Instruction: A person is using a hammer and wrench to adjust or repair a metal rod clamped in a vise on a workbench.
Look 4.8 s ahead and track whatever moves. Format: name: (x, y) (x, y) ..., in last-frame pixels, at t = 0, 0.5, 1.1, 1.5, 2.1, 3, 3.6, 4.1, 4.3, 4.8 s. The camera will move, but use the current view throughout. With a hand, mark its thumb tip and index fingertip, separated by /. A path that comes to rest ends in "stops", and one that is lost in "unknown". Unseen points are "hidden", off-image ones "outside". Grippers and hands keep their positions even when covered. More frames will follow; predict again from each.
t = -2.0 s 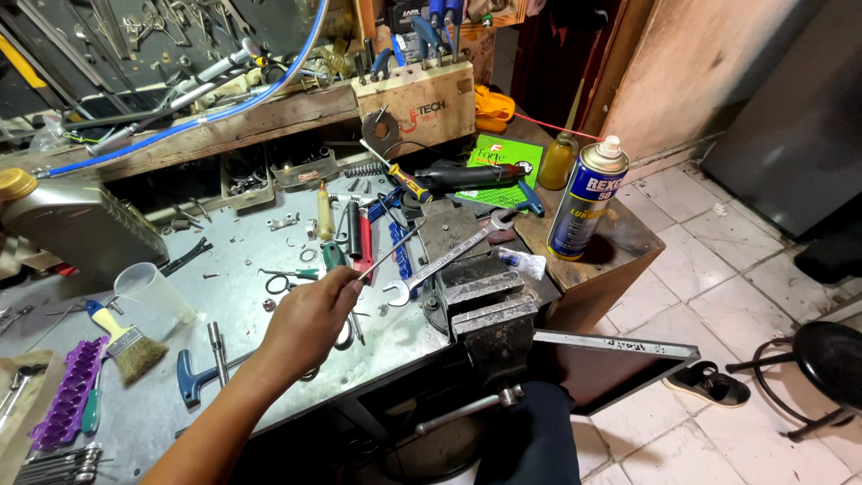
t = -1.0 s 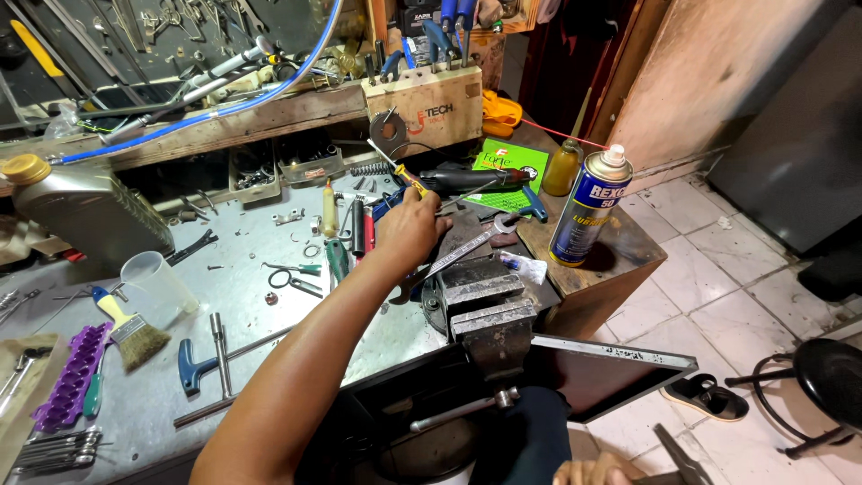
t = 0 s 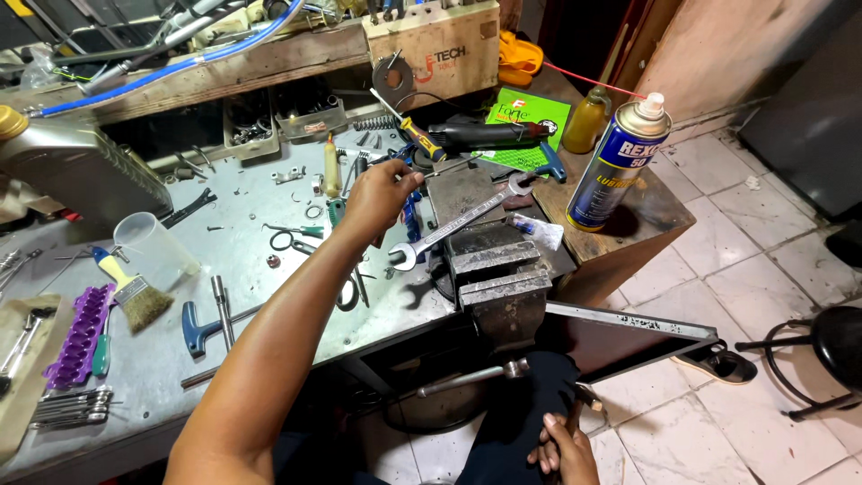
thin metal skewer rod with red lever: (438, 171) (387, 207) (430, 205) (445, 198) stops
hammer with dark wooden handle: (580, 407) (581, 404) (563, 388) (560, 399) (560, 393) (601, 272) (496, 169) (493, 170) (518, 137) (597, 307)
left hand: (422, 175)/(413, 183) (362, 218)/(354, 234) (402, 219)/(403, 220) (419, 201)/(417, 209) (417, 203)/(413, 202) (415, 199)/(413, 194) (400, 201)/(413, 191) (396, 203)/(413, 191) (402, 203)/(415, 194) (418, 203)/(414, 197)
right hand: (547, 414)/(544, 438) (548, 411)/(543, 433) (558, 410)/(543, 404) (551, 418)/(540, 416) (551, 412)/(541, 408) (605, 309)/(593, 307) (534, 195)/(516, 159) (531, 195)/(516, 159) (539, 196)/(531, 167) (578, 337)/(573, 312)

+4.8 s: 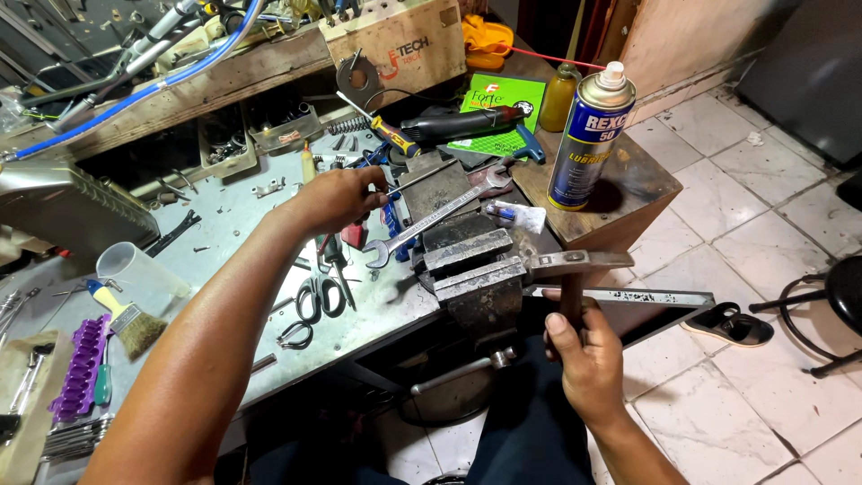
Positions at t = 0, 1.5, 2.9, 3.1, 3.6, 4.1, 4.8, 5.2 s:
thin metal skewer rod with red lever: (409, 183) (410, 183) (390, 197) (389, 195) (401, 184) (404, 183) (409, 181) (403, 186)
hammer with dark wooden handle: (572, 282) (581, 299) (425, 132) (428, 129) (442, 125) (433, 135) (432, 136) (426, 154)
left hand: (386, 197)/(384, 192) (383, 194)/(371, 193) (359, 206)/(363, 199) (356, 204)/(362, 197) (366, 185)/(373, 186) (370, 189)/(374, 191) (367, 201)/(378, 189) (363, 203)/(376, 195)
right hand: (555, 314)/(550, 290) (564, 337)/(563, 337) (455, 165)/(456, 160) (457, 165)/(457, 158) (466, 162)/(469, 158) (463, 169)/(465, 160) (467, 169)/(462, 159) (474, 178)/(462, 169)

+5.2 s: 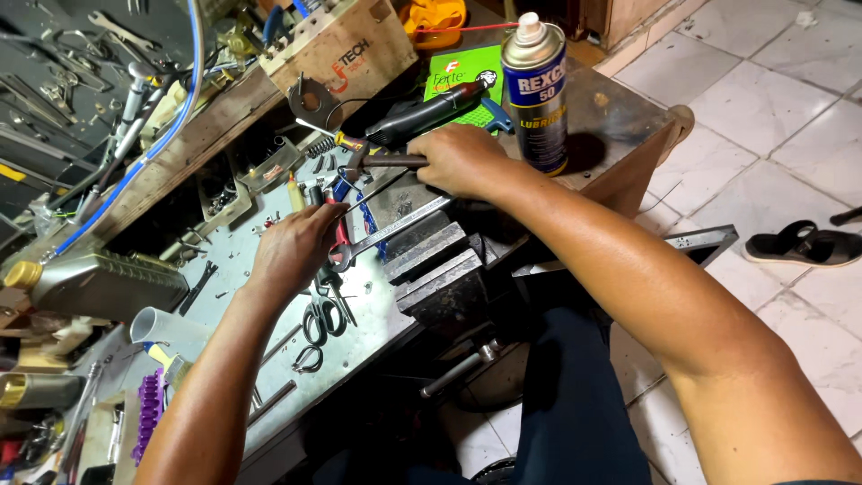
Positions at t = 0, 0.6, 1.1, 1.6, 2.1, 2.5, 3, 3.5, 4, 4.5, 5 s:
hammer with dark wooden handle: (376, 160) (374, 163) (373, 162) (374, 167) (373, 166) (396, 129) (387, 149) (384, 135) (391, 126) (370, 146) (372, 141)
right hand: (429, 172)/(418, 165) (425, 172)/(415, 166) (428, 173)/(413, 162) (427, 174)/(411, 162) (427, 175)/(413, 163) (430, 150)/(436, 134) (430, 159)/(403, 132) (431, 151)/(407, 123) (424, 149)/(411, 119) (405, 167)/(412, 159) (406, 163)/(413, 158)

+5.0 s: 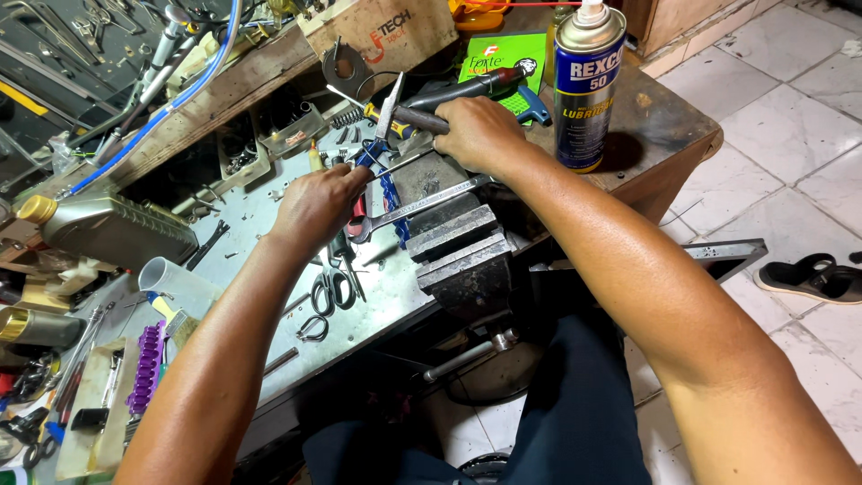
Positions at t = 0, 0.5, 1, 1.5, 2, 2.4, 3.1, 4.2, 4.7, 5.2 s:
hammer with dark wooden handle: (405, 115) (417, 100) (415, 110) (430, 108) (447, 105) (451, 102) (425, 111) (424, 108) (420, 134) (420, 130)
left hand: (359, 189)/(355, 189) (351, 188)/(363, 175) (357, 191)/(356, 190) (343, 194)/(360, 189) (343, 196)/(364, 181) (354, 193)/(366, 186) (350, 194)/(363, 187) (358, 195)/(371, 185) (357, 200)/(367, 190) (361, 193)/(369, 188)
right hand: (438, 141)/(444, 138) (455, 134)/(445, 128) (452, 138)/(453, 129) (463, 138)/(468, 123) (474, 126)/(484, 113) (471, 125)/(484, 115) (436, 137)/(448, 135) (445, 122)/(443, 99) (438, 139)/(439, 124) (446, 141)/(447, 127)

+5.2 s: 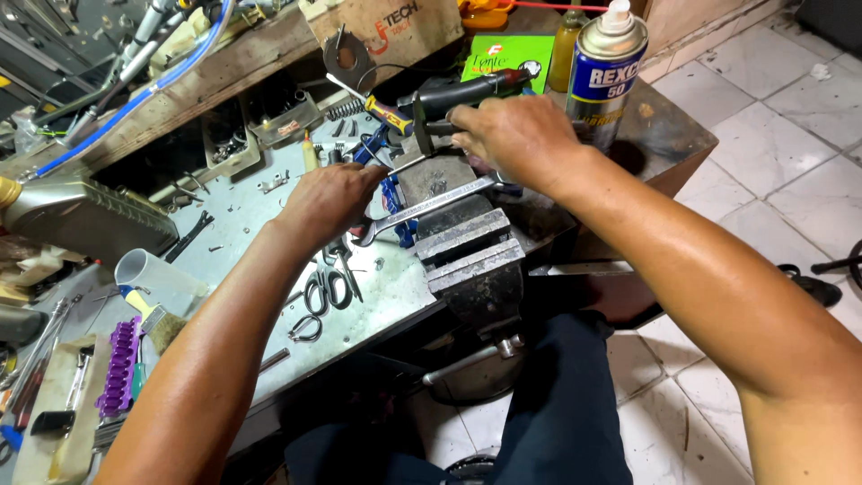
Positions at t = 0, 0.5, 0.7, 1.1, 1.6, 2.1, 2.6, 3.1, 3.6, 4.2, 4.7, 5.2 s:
thin metal skewer rod with red lever: (405, 166) (402, 171) (403, 171) (398, 173) (401, 173) (404, 184) (320, 143) (348, 381) (360, 404) (346, 437) (309, 442) (306, 437)
hammer with dark wooden handle: (434, 129) (434, 123) (439, 132) (434, 134) (435, 136) (435, 146) (541, 154) (418, 416) (411, 475) (396, 448) (334, 434) (335, 433)
left hand: (367, 191)/(374, 186) (368, 190)/(376, 179) (368, 190)/(375, 178) (366, 195)/(370, 190) (371, 195)/(368, 192) (372, 198)/(369, 195) (323, 204)/(327, 193) (364, 414)/(369, 401) (380, 441)/(377, 441) (339, 433)/(353, 422) (304, 421)/(322, 418) (306, 421)/(323, 414)
right hand: (461, 143)/(461, 128) (458, 137)/(461, 125) (456, 137)/(458, 126) (456, 147)/(460, 131) (454, 146)/(458, 132) (459, 157)/(461, 142) (508, 210)/(536, 200) (398, 440)/(396, 428) outside/(402, 462) outside (317, 484)/outside (313, 482)/outside

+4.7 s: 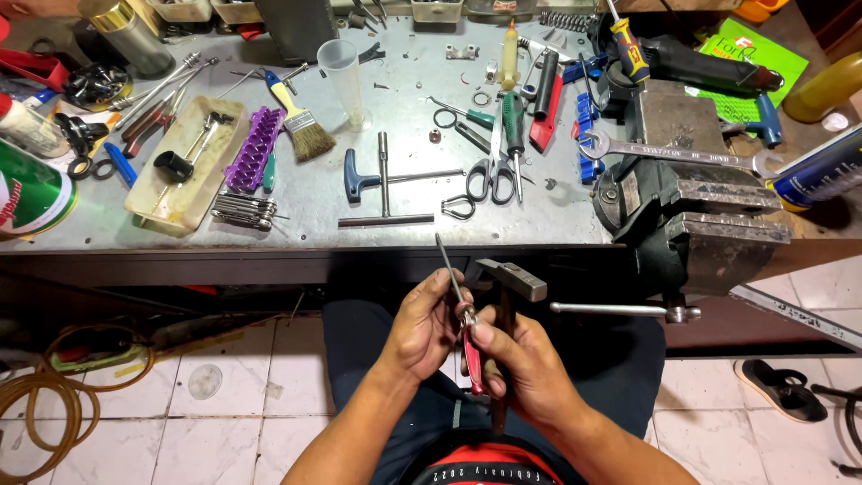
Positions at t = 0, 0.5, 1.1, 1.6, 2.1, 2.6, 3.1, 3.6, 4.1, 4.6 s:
thin metal skewer rod with red lever: (458, 292) (463, 287) (468, 284) (468, 285) (464, 290) (457, 295) (472, 283) (487, 269) stops
hammer with dark wooden handle: (508, 295) (520, 294) (523, 295) (521, 298) (519, 300) (511, 304) (518, 325) (533, 315) (525, 319) (522, 322)
left hand: (445, 274)/(459, 280) (452, 274)/(464, 276) (457, 272)/(471, 278) (461, 274)/(471, 284) (454, 280)/(469, 282) (449, 287)/(467, 286) (469, 286)/(487, 285) (485, 278)/(497, 271) stops
right hand: (478, 328)/(478, 345) (486, 324)/(483, 351) (501, 321)/(462, 336) (504, 320)/(463, 340) (487, 336)/(486, 347) (477, 342)/(477, 343) (479, 361)/(482, 361) (497, 351)/(502, 336) (496, 353)/(494, 340) (497, 355)/(494, 343)

